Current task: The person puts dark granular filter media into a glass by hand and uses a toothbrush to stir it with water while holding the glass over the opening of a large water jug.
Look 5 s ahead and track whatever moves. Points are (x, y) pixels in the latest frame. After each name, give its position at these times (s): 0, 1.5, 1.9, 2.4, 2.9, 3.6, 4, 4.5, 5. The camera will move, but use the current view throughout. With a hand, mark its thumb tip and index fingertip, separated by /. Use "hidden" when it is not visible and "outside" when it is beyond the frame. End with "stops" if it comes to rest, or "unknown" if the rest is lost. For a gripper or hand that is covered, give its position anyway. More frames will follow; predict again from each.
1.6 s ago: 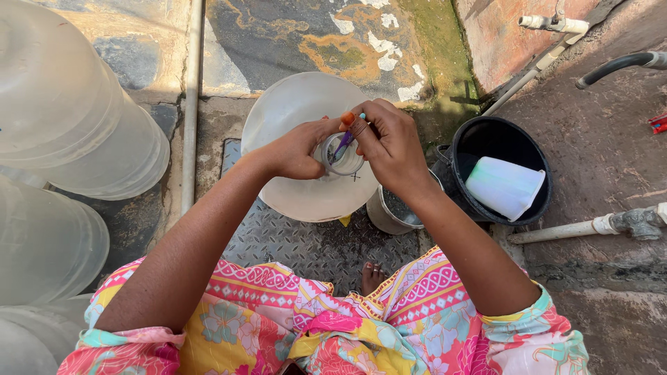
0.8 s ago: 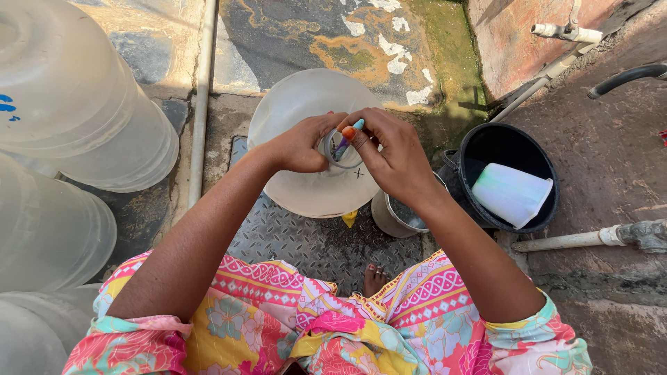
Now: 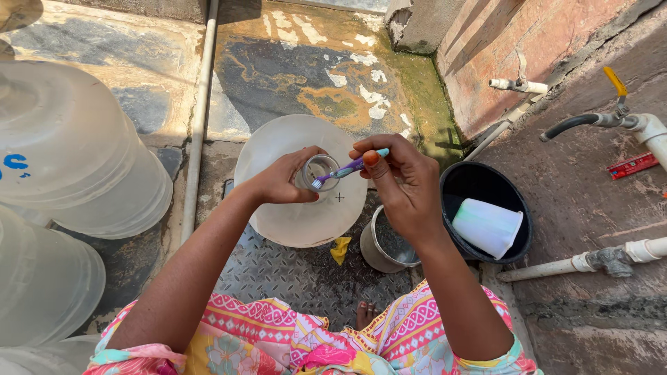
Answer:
purple and teal toothbrush: (347, 169) (328, 176) (333, 178) (349, 173) (358, 172) (331, 178) (346, 182) (357, 184) (360, 181)
left hand: (314, 199)/(327, 163) (331, 206)/(333, 161) (329, 195)/(328, 157) (325, 203)/(333, 162) (325, 202)/(332, 163) (324, 201)/(329, 164) (324, 201)/(331, 165) (330, 202)/(330, 158) (327, 207)/(332, 162)
right hand: (363, 158)/(356, 151) (333, 159)/(329, 155) (340, 165)/(338, 162) (365, 154)/(358, 155) (375, 153)/(368, 153) (333, 176)/(332, 171) (363, 177)/(357, 177) (375, 172)/(369, 174) (375, 163)/(367, 170)

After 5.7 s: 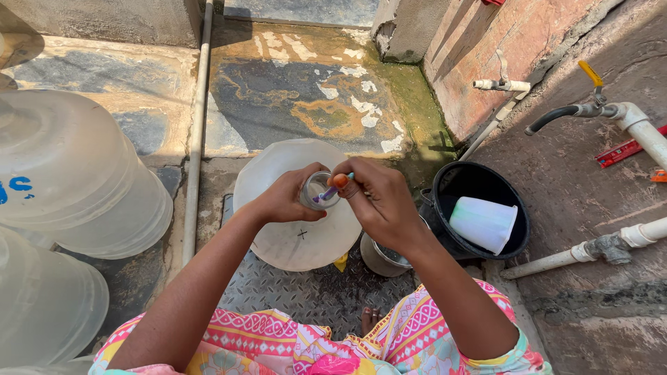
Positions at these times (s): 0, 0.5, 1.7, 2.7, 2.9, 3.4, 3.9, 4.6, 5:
purple and teal toothbrush: (330, 192) (349, 187) (324, 187) (345, 178) (326, 184) (323, 185) (328, 183) (325, 190) (352, 176)
left hand: (322, 217)/(329, 181) (341, 211)/(324, 171) (327, 214)/(330, 175) stops
right hand: (345, 180)/(339, 180) (361, 172)/(357, 176) (331, 173)/(330, 170) (362, 155)/(355, 162) (331, 161)/(326, 165) (330, 164)/(326, 166) (339, 162)/(334, 164) (329, 169)/(324, 171) (370, 152)/(359, 159)

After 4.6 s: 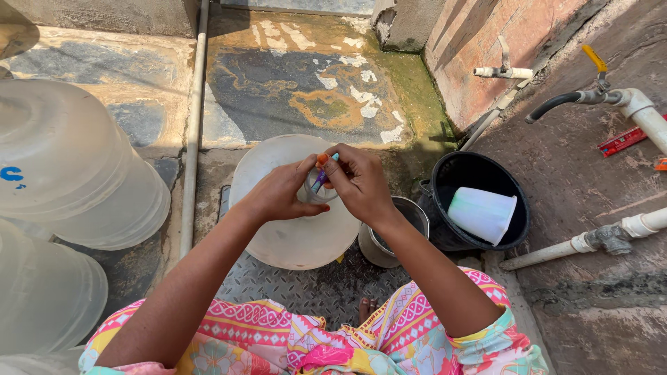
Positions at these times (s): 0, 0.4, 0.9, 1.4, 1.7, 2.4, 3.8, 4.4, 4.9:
purple and teal toothbrush: (321, 178) (348, 163) (360, 157) (358, 156) (332, 170) (335, 165) (353, 163) (345, 167) (352, 170)
right hand: (325, 157)/(320, 159) (367, 139)/(356, 147) (389, 118)/(376, 130) (388, 115)/(375, 128) (344, 141)/(338, 150) (348, 137)/(343, 142) (383, 132)/(373, 142) (365, 143)/(359, 148) (371, 149)/(368, 153)

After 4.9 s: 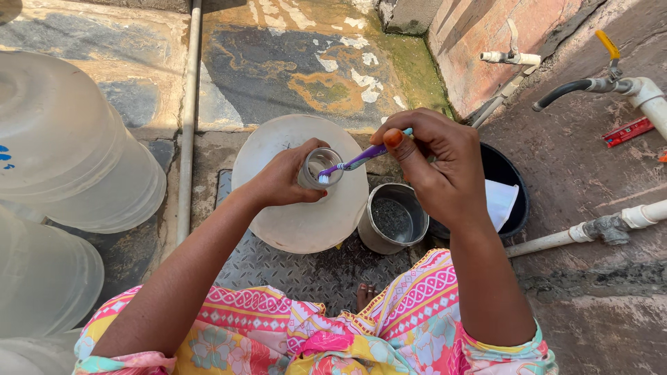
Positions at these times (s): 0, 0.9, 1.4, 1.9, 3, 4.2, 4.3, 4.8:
purple and teal toothbrush: (361, 158) (328, 162) (327, 154) (340, 154) (327, 158) (333, 151) (346, 144) (337, 150)
large translucent water jug marked with a black X: (300, 183) (302, 183) (293, 175) (291, 185) stops
left hand: (322, 198)/(330, 154) (323, 197)/(328, 155) (325, 179)/(307, 131) (317, 200)/(321, 148) (316, 195)/(323, 143) (317, 193)/(321, 145) (313, 191)/(317, 142) (314, 196)/(319, 147)
right hand: (381, 136)/(376, 140) (333, 141)/(330, 141) (336, 139)/(333, 139) (363, 126)/(352, 131) (337, 134)/(333, 138) (350, 129)/(343, 131) (379, 117)/(369, 120) (365, 121)/(355, 123)

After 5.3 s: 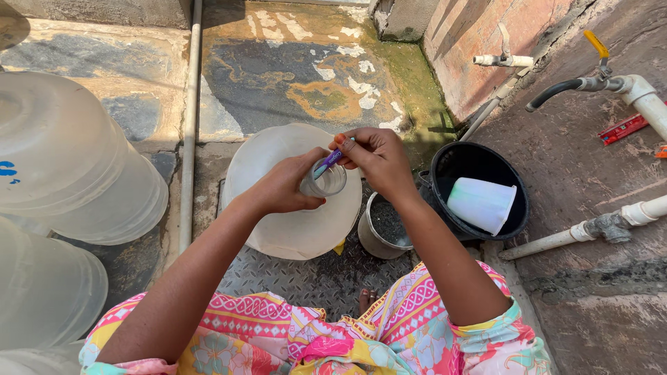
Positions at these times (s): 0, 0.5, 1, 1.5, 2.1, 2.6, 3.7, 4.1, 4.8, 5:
purple and teal toothbrush: (329, 161) (328, 164) (332, 160) (343, 155) (339, 159) (345, 153) (342, 155) (350, 149) (350, 151) (325, 162)
large translucent water jug marked with a black X: (294, 191) (295, 190) (293, 187) (296, 186) (302, 185) (300, 180) (301, 182) (301, 179) (297, 183) (296, 183)
left hand: (320, 204)/(328, 155) (322, 203)/(332, 152) (322, 201)/(326, 152) (330, 199)/(332, 154) (330, 198)/(326, 153) (338, 188)/(319, 143) (330, 189)/(320, 147) (334, 195)/(315, 147) (324, 193)/(325, 149) (324, 195)/(324, 151)
right hand: (343, 138)/(336, 142) (336, 143)/(332, 148) (348, 134)/(343, 138) (359, 134)/(353, 136) (352, 137)/(346, 139) (361, 133)/(356, 135) (366, 131)/(359, 133) (378, 118)/(371, 123) (379, 122)/(370, 124) (338, 141)/(334, 141)

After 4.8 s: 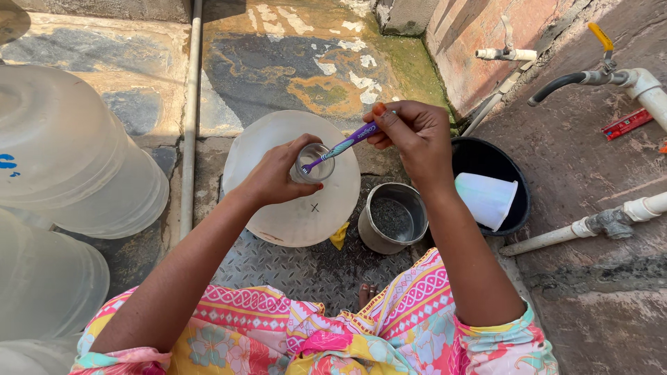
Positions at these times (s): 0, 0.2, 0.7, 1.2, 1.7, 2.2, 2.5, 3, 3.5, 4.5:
purple and teal toothbrush: (345, 145) (320, 157) (323, 159) (328, 156) (326, 161) (339, 153) (320, 155) (319, 170) (317, 164) (323, 160)
left hand: (320, 188)/(320, 144) (320, 190)/(320, 146) (321, 194)/(323, 149) (321, 192)/(322, 148) (318, 196)/(320, 155) (324, 196)/(318, 145) (328, 180)/(303, 140) (318, 199)/(321, 154) (319, 195)/(321, 151) (313, 198)/(317, 155)
right hand: (374, 115)/(366, 117) (333, 135)/(329, 135) (336, 139)/(331, 137) (346, 136)/(342, 136) (343, 142)/(341, 142) (362, 131)/(356, 132) (331, 137)/(329, 137) (324, 148)/(325, 150) (325, 141)/(323, 145) (342, 140)/(335, 142)

